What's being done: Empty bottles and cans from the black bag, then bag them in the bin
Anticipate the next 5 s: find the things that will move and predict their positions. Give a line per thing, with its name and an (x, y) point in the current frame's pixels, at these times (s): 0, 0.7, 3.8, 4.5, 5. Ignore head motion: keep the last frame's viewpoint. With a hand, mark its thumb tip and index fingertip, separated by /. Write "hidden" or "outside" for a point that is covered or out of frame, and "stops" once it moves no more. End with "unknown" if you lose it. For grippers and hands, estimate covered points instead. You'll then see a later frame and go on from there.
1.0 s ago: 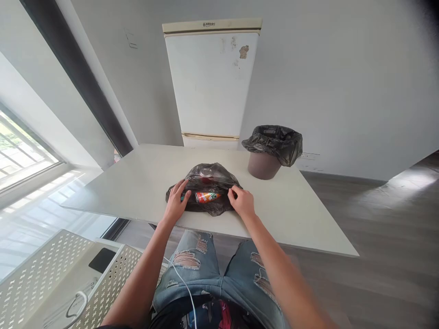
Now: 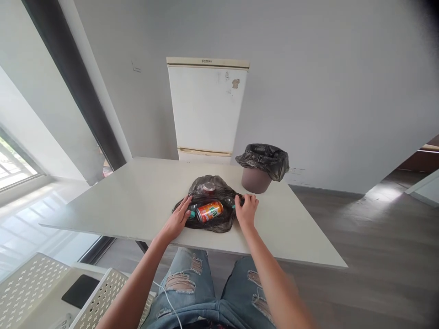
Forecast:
orange soda can: (210, 211) (210, 211) (210, 211) (210, 214) (204, 233)
left hand: (190, 211)/(192, 197) (189, 210)/(191, 206) (139, 184)/(130, 181) (144, 186)/(135, 181) (128, 186)/(125, 181)
right hand: (237, 197)/(238, 200) (227, 204)/(229, 211) unknown

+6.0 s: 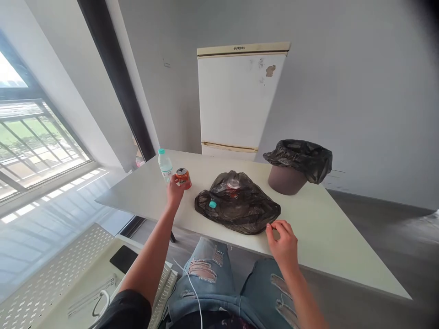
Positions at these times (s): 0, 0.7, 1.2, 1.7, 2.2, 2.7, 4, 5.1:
clear bottle with teal cap: (213, 203) (213, 203) (213, 204) hidden hidden hidden (308, 276) (147, 185)
left hand: (188, 182)/(180, 177) (195, 196)/(193, 204) (199, 196)/(202, 197) (200, 204)/(199, 203) (199, 202)/(200, 199) (199, 200)/(200, 198) (200, 213)/(199, 195) (161, 193)/(149, 189)
right hand: (268, 226)/(268, 231) (260, 227)/(263, 236) (216, 211)/(214, 211) (214, 206)/(216, 205) (212, 206)/(212, 201) (208, 202)/(206, 202) (342, 292)/(364, 296) (267, 300)/(265, 295)

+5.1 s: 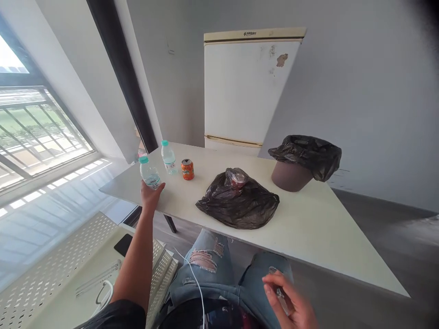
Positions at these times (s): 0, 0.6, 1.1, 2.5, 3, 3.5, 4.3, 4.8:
black plastic bag: (238, 200) (238, 200) (238, 196) (245, 194) hidden hidden (230, 205) (231, 200)
orange soda can: (237, 180) (237, 180) (237, 180) (230, 225) (178, 184) stops
left hand: (164, 183)/(152, 179) (161, 184)/(150, 181) (231, 205)/(236, 204) (213, 196)/(217, 190) unknown
right hand: (267, 288)/(265, 283) (262, 253)/(259, 249) (258, 217)/(254, 222) (247, 230)/(224, 222) (182, 189)/(185, 180) (206, 199)/(206, 187) (282, 199)/(276, 192) (264, 183)/(265, 185)

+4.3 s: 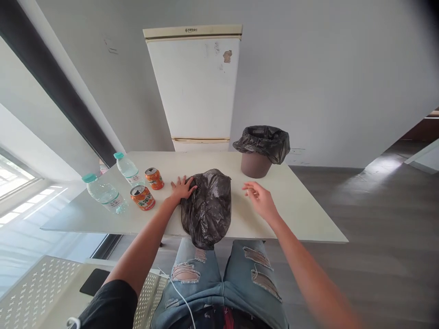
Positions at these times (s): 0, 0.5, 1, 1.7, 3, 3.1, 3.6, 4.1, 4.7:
black plastic bag: (207, 207) (206, 202) (201, 199) (207, 190) (262, 192) (266, 192) (217, 184) (266, 200) (278, 201)
left hand: (195, 187)/(191, 178) (187, 168)/(180, 158) (227, 194)/(222, 181) (206, 175)/(203, 171) (215, 182)/(221, 176) (226, 181)/(231, 174) (256, 207)/(252, 189) (249, 200)/(242, 186) (244, 193)/(241, 184)
right hand: (247, 191)/(242, 185) (233, 178)/(234, 180) (234, 180)/(236, 184) (239, 173)/(243, 179) unknown

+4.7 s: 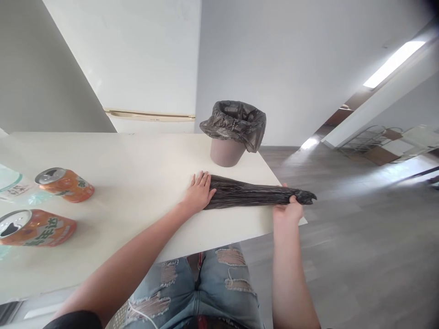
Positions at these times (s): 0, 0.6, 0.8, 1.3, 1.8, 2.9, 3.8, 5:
black plastic bag: (250, 193) (226, 194) (223, 195) (221, 193) stops
left hand: (216, 189)/(211, 176) (207, 181)/(208, 174) (202, 174)/(204, 163) (216, 192)/(214, 178) (227, 198)/(224, 181) stops
right hand: (291, 191)/(283, 187) (224, 191)/(222, 176) (208, 202)/(211, 183) (225, 195)/(222, 181) (228, 194)/(223, 177) (229, 197)/(224, 179) (228, 196)/(223, 179) (225, 196)/(220, 181)

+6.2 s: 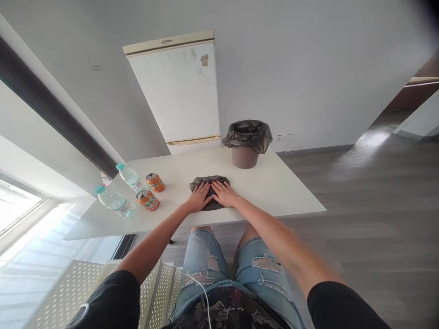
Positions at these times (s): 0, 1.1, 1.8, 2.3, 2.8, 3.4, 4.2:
black plastic bag: (210, 192) (213, 210) (210, 201) stops
left hand: (213, 196)/(212, 184) (191, 227)/(201, 222) (189, 199)/(191, 200) (215, 207)/(214, 193) (211, 208)/(210, 194) (208, 210)/(206, 194) (216, 221)/(215, 209)
right hand: (212, 195)/(211, 184) (239, 223)/(232, 220) (226, 198)/(227, 195) (220, 199)/(216, 191) (213, 201)/(211, 193) (213, 202)/(212, 192) (227, 196)/(225, 189)

